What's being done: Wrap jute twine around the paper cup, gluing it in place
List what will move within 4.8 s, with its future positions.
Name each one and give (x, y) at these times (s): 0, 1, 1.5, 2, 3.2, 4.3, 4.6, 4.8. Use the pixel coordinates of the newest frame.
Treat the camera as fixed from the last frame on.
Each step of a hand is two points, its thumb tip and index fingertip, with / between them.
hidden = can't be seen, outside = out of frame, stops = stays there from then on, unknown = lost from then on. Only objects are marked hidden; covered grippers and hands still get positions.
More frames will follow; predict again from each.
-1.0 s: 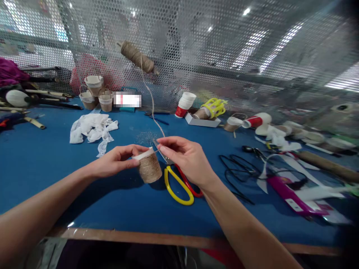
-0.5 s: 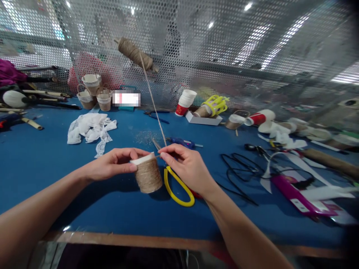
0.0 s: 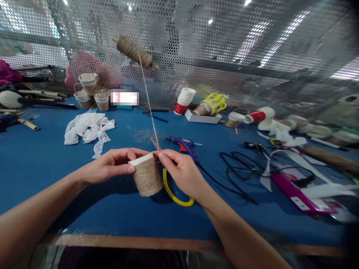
twine-wrapped paper cup: (146, 175) (146, 168) (148, 167) (150, 167) (147, 168) (127, 254) (143, 204) (146, 171)
blue hot glue gun: (185, 144) (185, 144) (185, 144) (185, 144) (185, 144) (185, 144) (185, 144) (177, 139)
jute twine strand: (150, 111) (146, 111) (147, 109) (147, 109) (141, 114) (134, 136) (112, 133) (112, 133)
left hand: (136, 166)/(136, 170) (147, 170)/(143, 167) (146, 169)/(139, 170) (147, 170)/(140, 173) (142, 166)/(137, 168) (118, 262)/(116, 229) (137, 188)/(131, 184) (141, 166)/(133, 167)
right hand: (160, 154)/(151, 156) (143, 178)/(143, 147) (139, 180)/(146, 145) (140, 184)/(145, 146) (146, 120)/(144, 130) (159, 210)/(155, 219) (150, 137)/(146, 123) (177, 131)/(174, 133)

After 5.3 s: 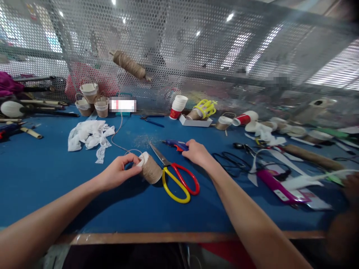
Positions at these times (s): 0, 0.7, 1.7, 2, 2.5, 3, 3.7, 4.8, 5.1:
blue hot glue gun: (180, 146) (181, 146) (176, 165) (176, 165) (178, 163) (177, 165) (180, 162) stops
right hand: (185, 154)/(185, 146) (175, 160)/(169, 159) (171, 170)/(168, 171) (171, 171)/(168, 172) (174, 169)/(170, 172) (171, 171)/(170, 172) (176, 168)/(173, 175) (176, 168)/(171, 172) (175, 167)/(171, 172)

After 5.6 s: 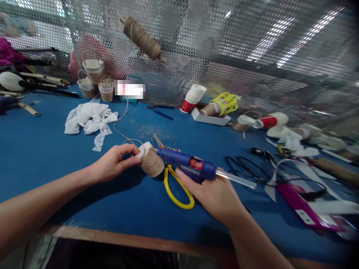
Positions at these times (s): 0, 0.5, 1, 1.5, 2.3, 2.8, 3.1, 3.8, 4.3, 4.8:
twine-wrapped paper cup: (151, 161) (149, 161) (149, 161) (151, 161) (151, 160) (150, 161) (150, 161) (150, 160) (151, 163) (152, 169)
blue hot glue gun: (188, 163) (182, 170) (180, 171) (189, 163) (189, 163) (187, 166) (182, 169) (196, 147) (190, 140) (190, 146)
left hand: (141, 158)/(139, 161) (142, 158)/(139, 162) (141, 158)/(138, 161) (140, 159)/(139, 161) (141, 159)/(139, 161) (141, 158)/(139, 161) (142, 158)/(139, 162) (141, 158)/(138, 162) (139, 160)/(138, 161) (141, 166)/(140, 165)
right hand: (182, 169)/(177, 173) (174, 175)/(179, 180) (172, 176)/(176, 182) (181, 169)/(180, 174) (181, 168)/(178, 176) (179, 170)/(174, 175) (174, 173)/(173, 175) (184, 156)/(184, 159) (185, 143)/(185, 145) (174, 141)/(174, 144)

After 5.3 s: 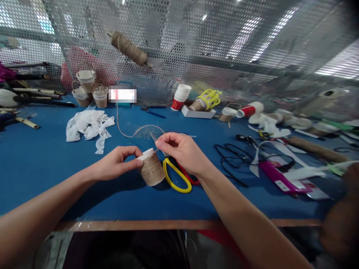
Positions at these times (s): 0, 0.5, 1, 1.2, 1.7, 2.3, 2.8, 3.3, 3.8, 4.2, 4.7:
twine-wrapped paper cup: (151, 168) (153, 171) (155, 176) (155, 174) (151, 174) (153, 168) (154, 171) (153, 171) (154, 165) (154, 163) (152, 161)
blue hot glue gun: (182, 138) (182, 138) (182, 138) (182, 138) (182, 138) (182, 138) (182, 138) (182, 138) (182, 138) (182, 138) (191, 130)
jute twine strand: (130, 136) (134, 142) (133, 141) (134, 140) (129, 140) (129, 137) (129, 137) (128, 135) (127, 128) stops
left hand: (144, 161)/(143, 164) (145, 164)/(144, 167) (145, 165)/(144, 168) (144, 163)/(144, 165) (152, 167)/(149, 169) (151, 163)/(145, 167) (152, 165)/(147, 166) (150, 164)/(146, 168) (148, 161)/(143, 165) (145, 162)/(141, 165) (144, 157)/(140, 160)
right hand: (156, 143)/(159, 147) (159, 147)/(161, 152) (158, 151)/(161, 156) (160, 151)/(166, 155) (151, 159)/(158, 164) (156, 155)/(159, 158) (155, 155)/(159, 158) (154, 156)/(158, 161) (176, 135)/(176, 134) (182, 143)/(184, 143) (179, 143)/(178, 145)

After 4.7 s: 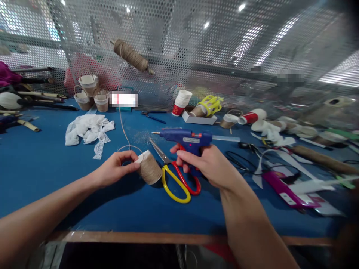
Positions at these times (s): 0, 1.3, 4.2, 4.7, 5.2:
blue hot glue gun: (187, 139) (173, 159) (178, 164) (180, 163) (182, 162)
right hand: (176, 151)/(176, 152) (170, 167)/(169, 170) (181, 169)/(171, 174) (180, 172)/(170, 176) (181, 166)/(177, 175)

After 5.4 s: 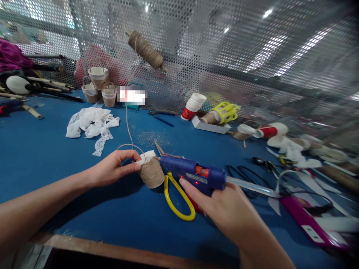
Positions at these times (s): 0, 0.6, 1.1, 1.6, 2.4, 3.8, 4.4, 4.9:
twine-wrapped paper cup: (151, 170) (151, 170) (150, 167) (150, 167) (149, 187) (148, 194) (151, 195) (150, 192)
blue hot glue gun: (195, 173) (195, 173) (197, 145) (185, 149) hidden (187, 154) stops
jute twine strand: (129, 132) (129, 132) (129, 132) (129, 132) (136, 141) (142, 142) stops
left hand: (142, 165)/(140, 169) (142, 165)/(140, 168) (141, 163)/(139, 166) (139, 164)/(139, 166) (142, 175)/(139, 177) (145, 181)/(146, 172) (131, 137)/(129, 153) (138, 152)/(132, 155)
right hand: (189, 176)/(182, 185) (187, 178)/(181, 185) (188, 151)/(190, 155) (187, 151)/(189, 158) (162, 158)/(165, 163) (156, 173)/(165, 178) (162, 171)/(171, 175) (158, 171)/(167, 176)

